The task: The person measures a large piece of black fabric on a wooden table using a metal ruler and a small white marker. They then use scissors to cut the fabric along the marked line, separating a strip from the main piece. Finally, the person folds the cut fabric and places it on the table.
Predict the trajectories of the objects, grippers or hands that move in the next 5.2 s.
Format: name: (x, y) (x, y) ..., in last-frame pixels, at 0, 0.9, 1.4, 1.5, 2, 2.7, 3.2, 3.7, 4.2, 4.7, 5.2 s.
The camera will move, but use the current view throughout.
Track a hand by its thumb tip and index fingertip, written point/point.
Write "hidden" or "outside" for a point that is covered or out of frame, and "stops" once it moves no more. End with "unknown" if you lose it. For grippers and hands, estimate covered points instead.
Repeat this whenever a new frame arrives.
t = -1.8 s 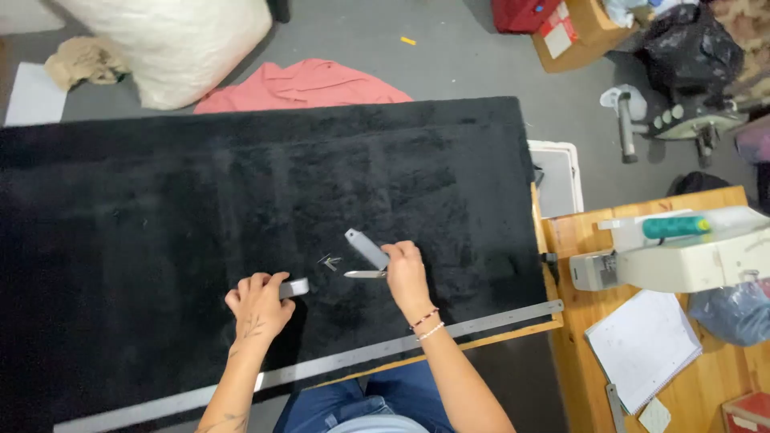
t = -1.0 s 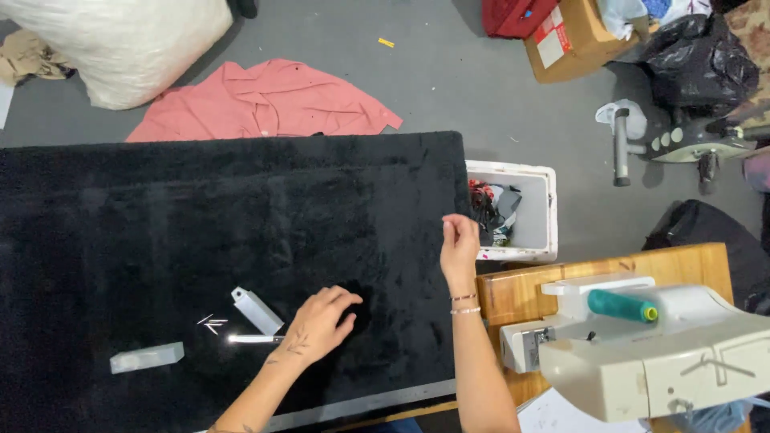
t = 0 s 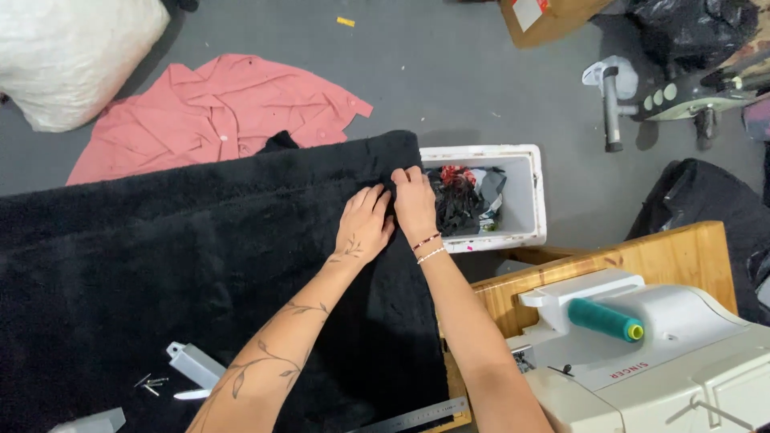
left hand: (390, 218)/(388, 192) (391, 219)/(394, 197) (391, 219)/(394, 198) (390, 219)/(394, 198) (389, 218)/(392, 197) (389, 219)/(392, 196) (385, 221)/(384, 196) (392, 226)/(395, 205) (391, 227)/(395, 210) (390, 227)/(396, 207) (388, 227)/(391, 198)
right hand: (401, 186)/(396, 180) (396, 186)/(398, 178) (400, 188)/(399, 185) (396, 192)/(396, 187) (394, 186)/(394, 185) (396, 194)/(400, 190) (396, 191)/(396, 187) (397, 199)/(396, 192) (389, 196)/(393, 192) (385, 193)/(403, 194) (389, 191)/(404, 184)

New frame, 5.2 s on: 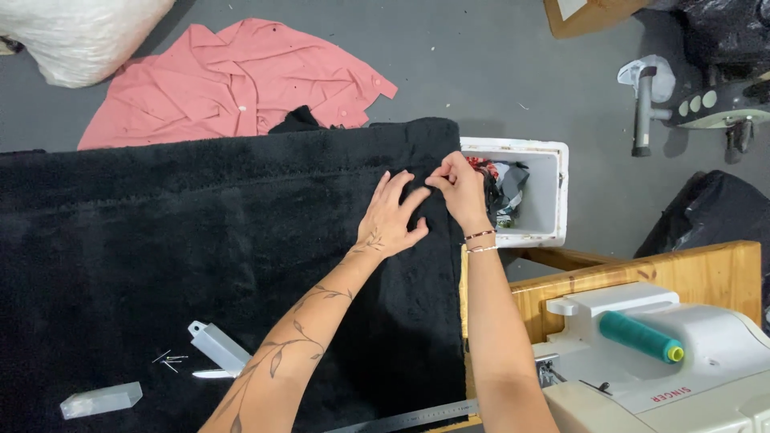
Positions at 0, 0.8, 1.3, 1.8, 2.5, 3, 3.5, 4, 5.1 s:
clear plastic pin case base: (101, 401) (101, 401) (101, 401) (101, 401) (102, 403) (67, 431) outside outside outside
bunch of metal pins: (170, 360) (170, 360) (170, 360) (170, 360) (178, 347) (177, 334) (151, 353) (114, 380) hidden
left hand: (421, 218)/(428, 189) (410, 184)/(412, 161) (428, 232)/(428, 196) (184, 299)/(183, 283) (108, 412)/(115, 388) outside/(85, 405) outside/(85, 410) outside/(67, 408) outside/(70, 414)
right hand: (424, 181)/(441, 174) (418, 180)/(437, 178) (456, 199)/(467, 197) (286, 307)/(285, 294) (175, 362)/(171, 336) (183, 355)/(188, 333) (164, 358)/(170, 347) (117, 387)/(121, 366) (109, 390)/(111, 381)

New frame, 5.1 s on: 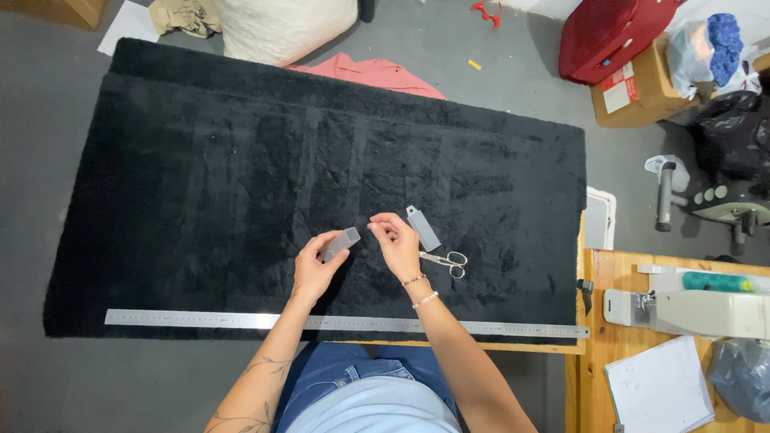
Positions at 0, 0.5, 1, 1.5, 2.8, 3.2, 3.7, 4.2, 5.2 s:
long wide metal ruler: (349, 324) (349, 324) (349, 324) (349, 324) (378, 320) (406, 317) (486, 257) (492, 289) (484, 323)
clear plastic pin case base: (339, 244) (347, 246) (356, 251) (389, 263) (643, 409) stops
clear plastic case lid with hang tab: (423, 229) (423, 229) (408, 237) (416, 257) (647, 393) stops
left hand: (348, 253)/(341, 233) (356, 256)/(349, 235) (363, 261)/(358, 239) (394, 280)/(399, 240) (442, 333)/(453, 327) (484, 346)/(493, 343) (474, 311)/(493, 308) (457, 268)/(482, 249) (462, 259)/(479, 239)
right hand: (372, 222)/(371, 219) (384, 234)/(389, 218) (396, 249)/(415, 224) (407, 275)/(414, 249) (493, 359)/(503, 331) (519, 380)/(525, 368) (507, 368)/(517, 347) (481, 346)/(492, 327) (478, 355)/(489, 345)

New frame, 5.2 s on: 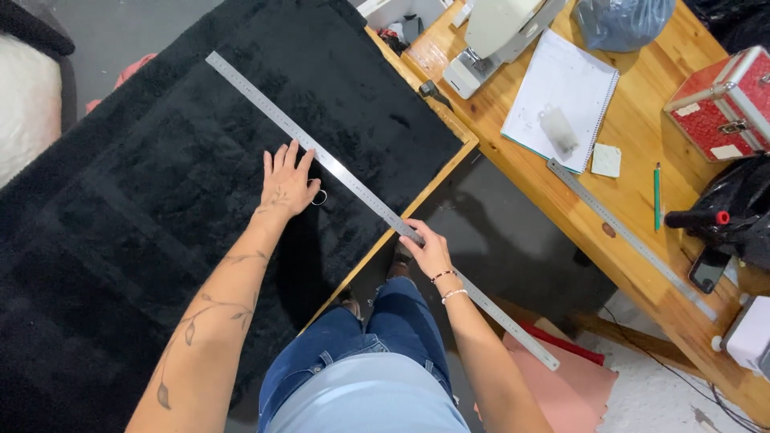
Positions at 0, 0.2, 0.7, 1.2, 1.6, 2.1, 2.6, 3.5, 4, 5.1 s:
silver scissors: (315, 197) (299, 203) (296, 210) (175, 250) (179, 262) (180, 260) (145, 273) (145, 300) stops
long wide metal ruler: (383, 210) (381, 211) (337, 202) (353, 239) (360, 245) (359, 243) (320, 244) (330, 275) (333, 278) (312, 162)
left hand: (317, 182)/(312, 152) (309, 204)/(297, 184) (294, 221)/(285, 213) (186, 270)/(177, 272) (189, 279)/(178, 281) (190, 278)/(179, 280) (154, 297)/(141, 294) (250, 245)/(229, 221) (267, 238)/(247, 213) (142, 124)/(141, 123)
right hand: (400, 239)/(402, 222) (399, 240)/(401, 221) (381, 262)/(383, 241) (368, 270)/(370, 251) (372, 271)/(374, 253) (371, 270)/(374, 252) (351, 288)/(355, 269) (348, 308)/(351, 288) (350, 309)/(352, 289) (373, 271)/(382, 251)

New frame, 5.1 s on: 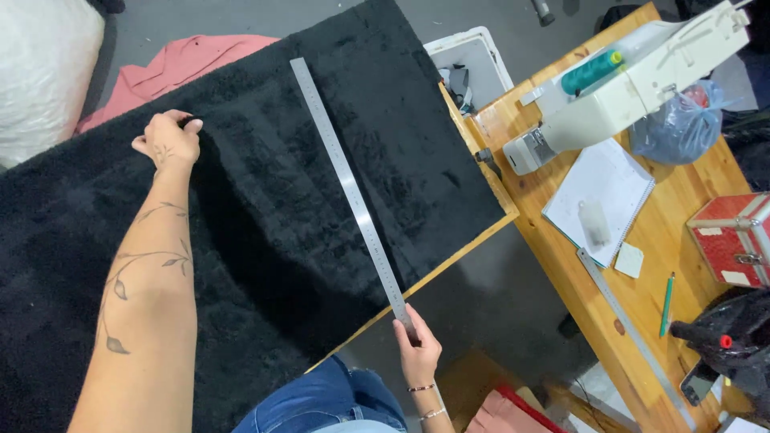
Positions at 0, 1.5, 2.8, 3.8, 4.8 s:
silver scissors: (148, 299) (148, 299) (148, 299) (155, 295) (261, 268)
long wide metal ruler: (355, 198) (361, 191) (222, 360) (505, 233) (505, 233)
left hand: (196, 122)/(195, 120) (195, 188)/(153, 170) (130, 412)/(135, 406) (168, 325)/(148, 317) (264, 289)/(245, 275)
right hand: (396, 325)/(408, 306) (397, 312)/(406, 297) (311, 309)/(304, 293) (371, 322)/(363, 325) (429, 302)/(419, 303)

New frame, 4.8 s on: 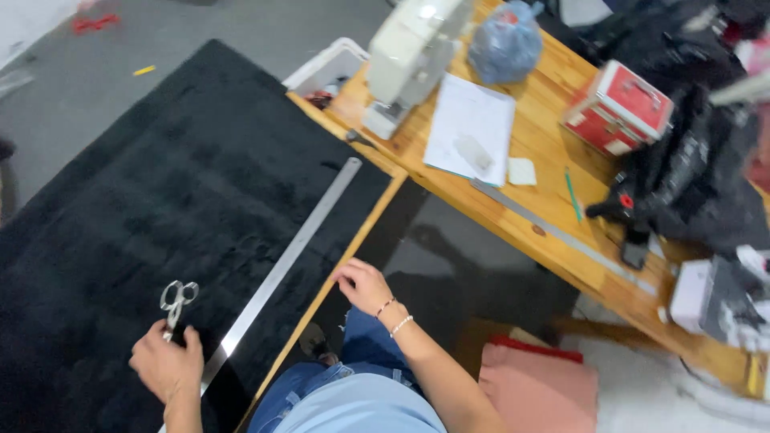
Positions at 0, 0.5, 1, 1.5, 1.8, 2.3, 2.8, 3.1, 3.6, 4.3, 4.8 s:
silver scissors: (176, 312) hidden hidden hidden hidden (270, 247) (198, 297) (177, 317) (135, 378) outside outside
left hand: (188, 330)/(164, 325) (313, 262)/(302, 245) (479, 233)/(479, 233) (494, 214)/(488, 213) (457, 197)/(451, 200) (440, 202)/(432, 207) (203, 336)/(188, 331) (186, 341)/(176, 335) (190, 374)/(186, 371) outside unknown
right hand: (341, 277)/(333, 282) (520, 224)/(524, 219) (599, 271)/(589, 274) (541, 224)/(550, 226) (517, 194)/(522, 189) (507, 187)/(511, 179) (441, 191)/(434, 201) (382, 225)/(379, 236) (249, 315)/(245, 318) outside outside

